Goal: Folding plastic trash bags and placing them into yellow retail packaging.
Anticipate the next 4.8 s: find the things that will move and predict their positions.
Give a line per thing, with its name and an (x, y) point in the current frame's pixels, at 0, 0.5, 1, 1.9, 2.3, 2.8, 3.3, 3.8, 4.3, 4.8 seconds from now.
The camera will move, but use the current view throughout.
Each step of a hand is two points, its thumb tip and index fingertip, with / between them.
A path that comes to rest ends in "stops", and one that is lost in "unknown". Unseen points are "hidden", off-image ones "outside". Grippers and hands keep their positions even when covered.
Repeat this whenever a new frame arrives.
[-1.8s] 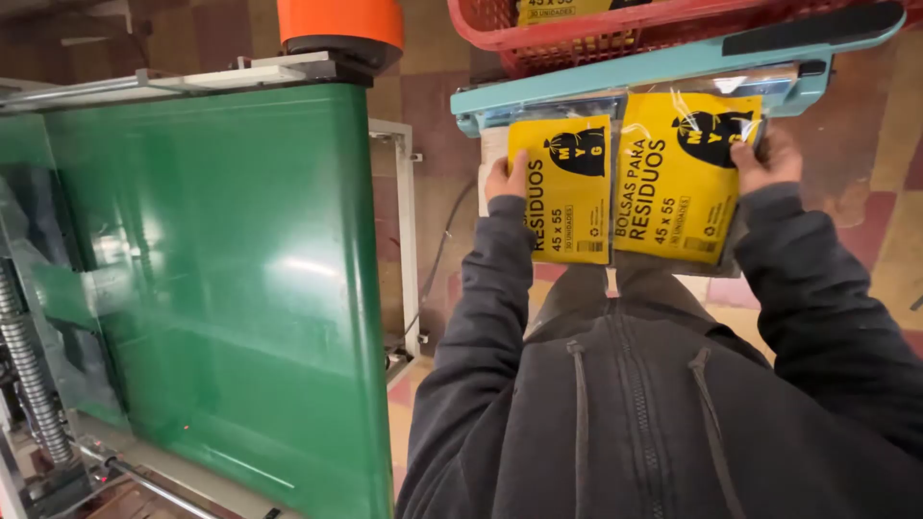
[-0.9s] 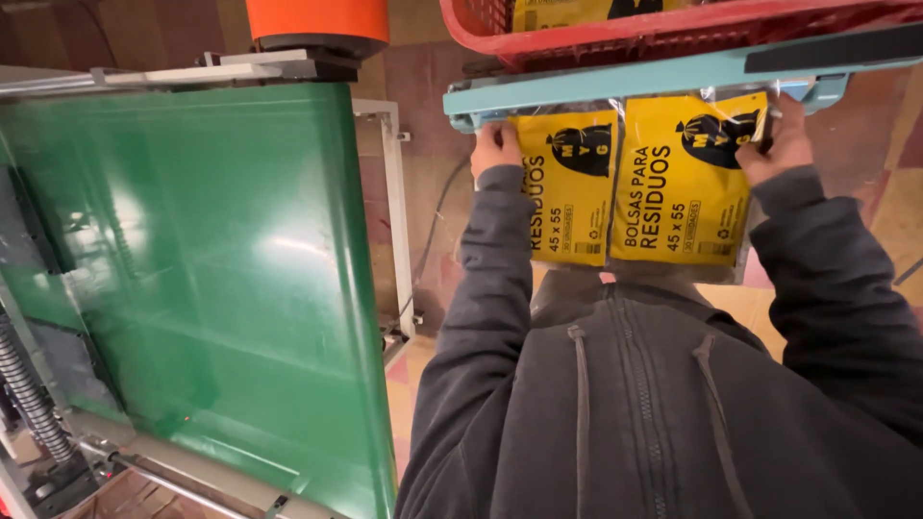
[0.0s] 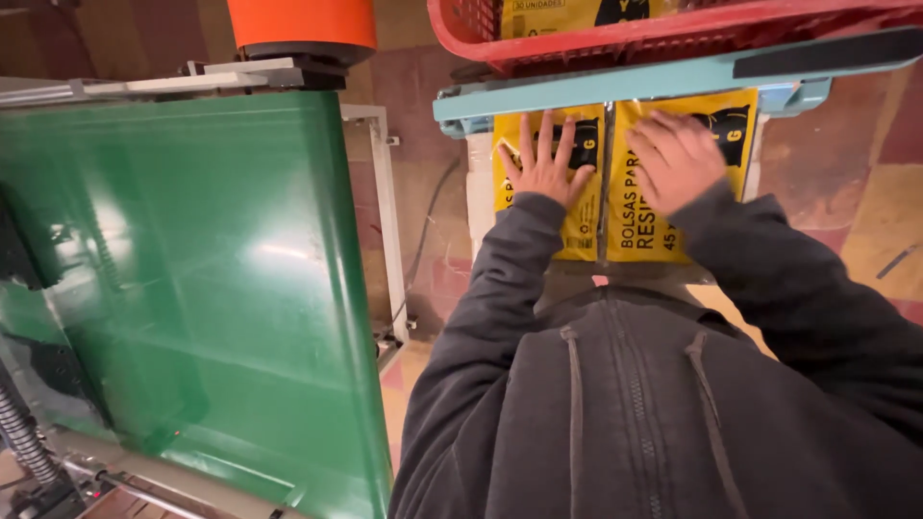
yellow trash bag package: (549, 182) (546, 184) (546, 184) (546, 184) (546, 185) (546, 180) (546, 187) (556, 182) (582, 202) (553, 209)
yellow trash bag package: (678, 176) (678, 184) (688, 181) (686, 178) (677, 177) (677, 177) (677, 177) (687, 169) (765, 193) (837, 189)
teal heat sealer with lever arm: (675, 79) (656, 88) (637, 88) (625, 92) (629, 92) (634, 85) (637, 86) (670, 78) stops
left hand: (594, 171)/(570, 122) (688, 195)/(692, 137) (682, 197)/(691, 146) (655, 283)/(673, 266) (579, 190)/(553, 148) (563, 240)/(531, 198) (547, 250)/(525, 214) (544, 175)/(498, 148) (559, 184)/(545, 171) (522, 197)/(511, 190)
right hand: (634, 170)/(634, 126) (690, 75)/(695, 60) (690, 80)/(691, 64) (691, 83)/(689, 64) (692, 82)/(692, 64) (690, 74)/(698, 65) (691, 77)/(700, 61) (687, 163)/(723, 121) (781, 207)/(793, 184) (847, 212)/(855, 190)

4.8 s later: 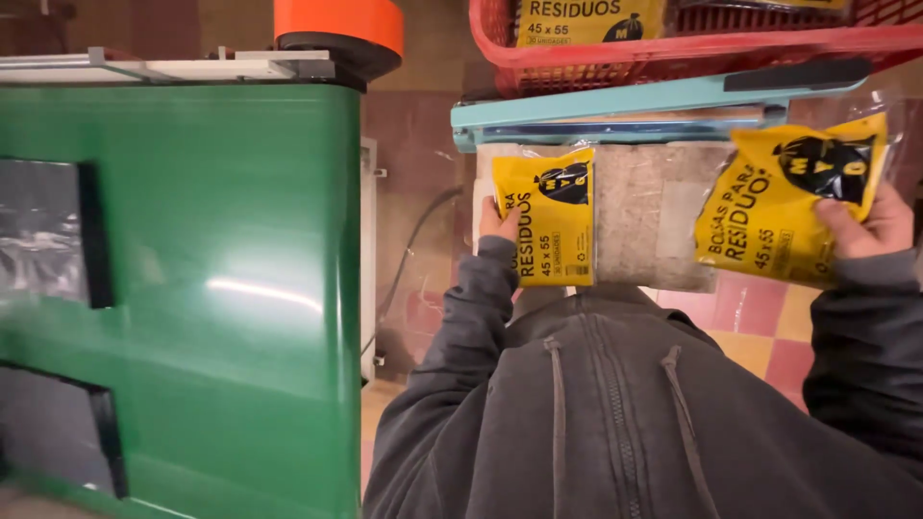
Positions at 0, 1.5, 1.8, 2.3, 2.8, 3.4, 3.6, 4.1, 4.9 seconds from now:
stack of black trash bags: (58, 430) outside outside outside (195, 490) (225, 450) (207, 492) (214, 499) (253, 496)
left hand: (518, 206)/(507, 199) (338, 454)/(301, 468) (331, 480)/(285, 490) outside outside/(213, 518) (242, 510)/(251, 508) (253, 501)/(263, 503) (220, 490)/(194, 498) (333, 511)/(324, 510)
right hand: (804, 204)/(810, 186) (403, 275)/(387, 264) (288, 415)/(294, 400) (316, 428)/(330, 407) (183, 382)/(197, 373) (192, 391)/(191, 379) (174, 453)/(161, 467) (213, 487)/(191, 481) (332, 514)/(294, 514)

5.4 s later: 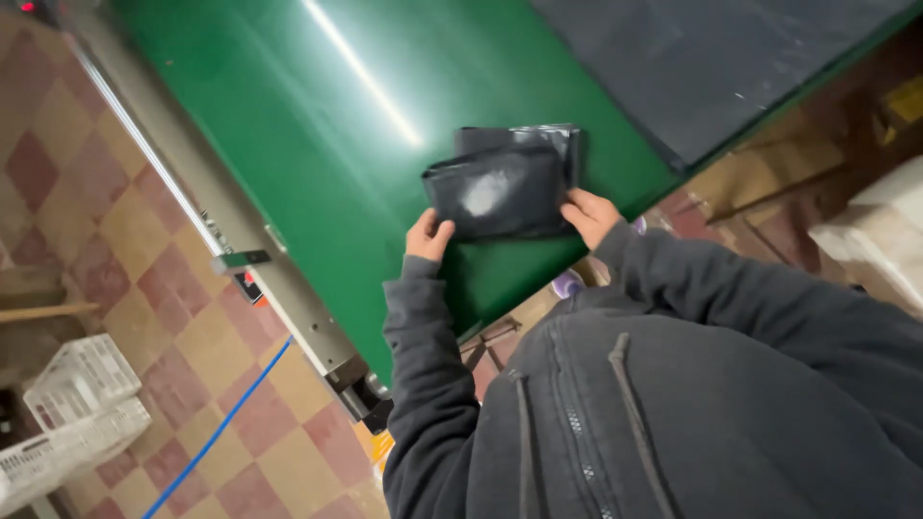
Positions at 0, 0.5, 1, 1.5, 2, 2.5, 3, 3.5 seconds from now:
stack of black trash bags: (502, 185) (486, 174) stops
stack of black trash bags: (714, 61) (696, 36) (646, 10) outside outside (647, 8) (659, 1) (698, 15)
left hand: (443, 214)/(451, 213) (671, 189)/(677, 109) (621, 74)/(610, 82) (528, 55)/(519, 45) (539, 29)/(520, 37) (518, 46)/(519, 52) (667, 43)/outside (708, 92)/(695, 93)
right hand: (563, 209)/(560, 204) (768, 134)/(753, 58) outside unknown

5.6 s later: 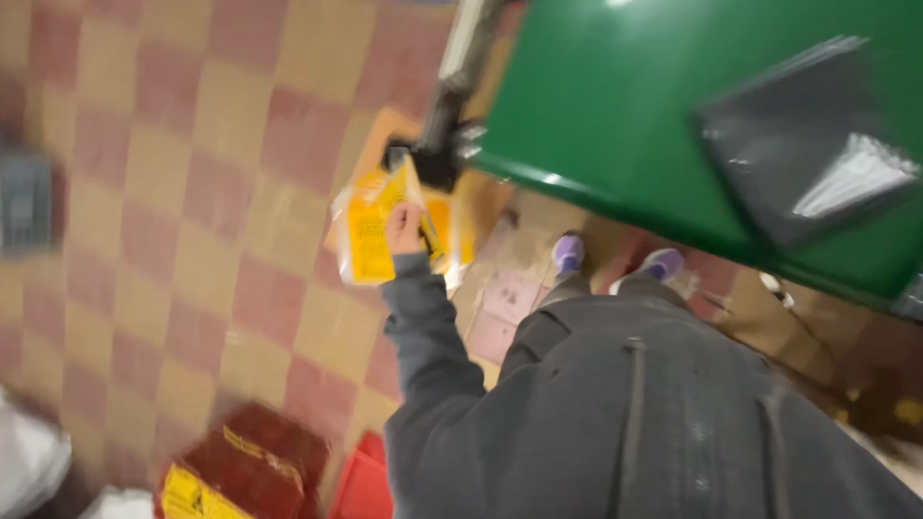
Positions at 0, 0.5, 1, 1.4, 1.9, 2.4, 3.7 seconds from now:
stack of black trash bags: (864, 141) (864, 141) (864, 141) (864, 141) (864, 141) (864, 141) (812, 162)
stack of black trash bags: hidden outside outside outside outside (922, 340) hidden
yellow trash bag package: (410, 209) outside outside outside outside outside outside
left hand: (423, 205)/(425, 208) outside outside outside outside (895, 276)/(897, 268) (799, 88)/(795, 72)

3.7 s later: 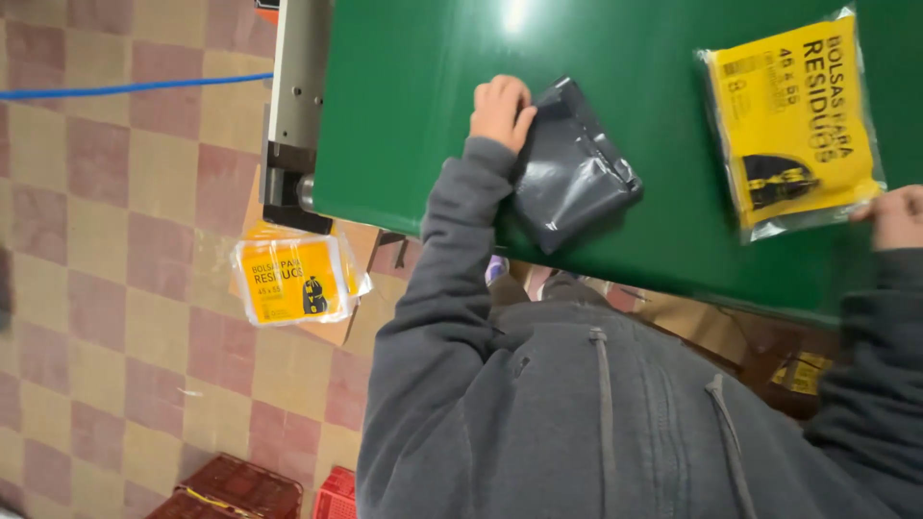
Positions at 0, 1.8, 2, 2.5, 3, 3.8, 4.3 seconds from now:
stack of black trash bags: (571, 166) (625, 147) (615, 179) (661, 229) (586, 218) (572, 191) (554, 261)
yellow trash bag package: (790, 123) hidden (816, 124) stops
yellow trash bag package: (291, 280) (302, 264) (305, 195) (568, 56) (576, 64) (571, 51) (585, 178)
left hand: (535, 110)/(525, 99) (313, 249)/(318, 251) (348, 208)/(348, 207) (607, 126)/(604, 122) (620, 144)/(627, 114) (515, 135)/(505, 129) (507, 228)/(504, 222)
right hand: (889, 201)/(876, 213) (615, 173)/(651, 150) (627, 184)/(654, 174) (690, 247)/(690, 231) (615, 212)/(625, 202) (635, 135)/(639, 136) (615, 268)/(614, 272)

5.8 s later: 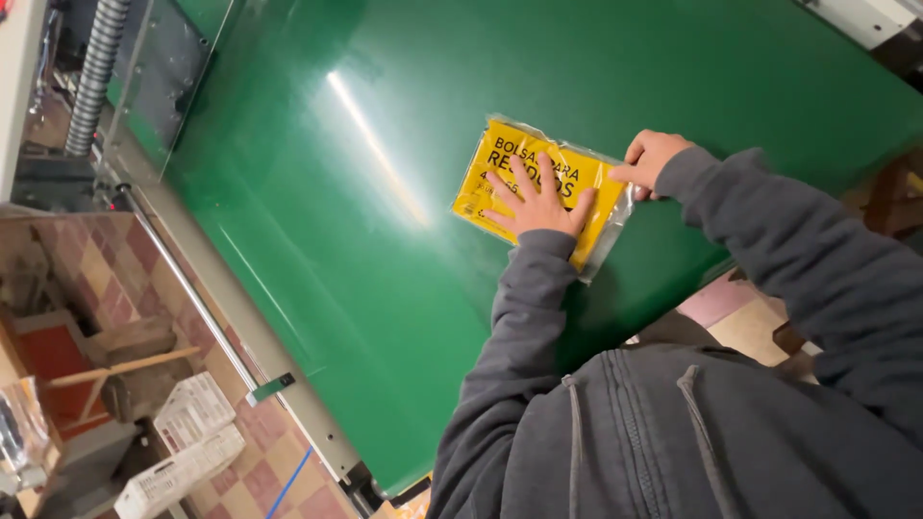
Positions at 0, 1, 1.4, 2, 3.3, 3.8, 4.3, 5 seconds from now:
yellow trash bag package: (541, 195) (744, 510) outside outside outside outside outside outside
left hand: (594, 191)/(542, 153) (754, 464)/(772, 448) outside outside outside outside outside outside
right hand: (616, 170)/(632, 168) outside outside outside outside outside outside outside

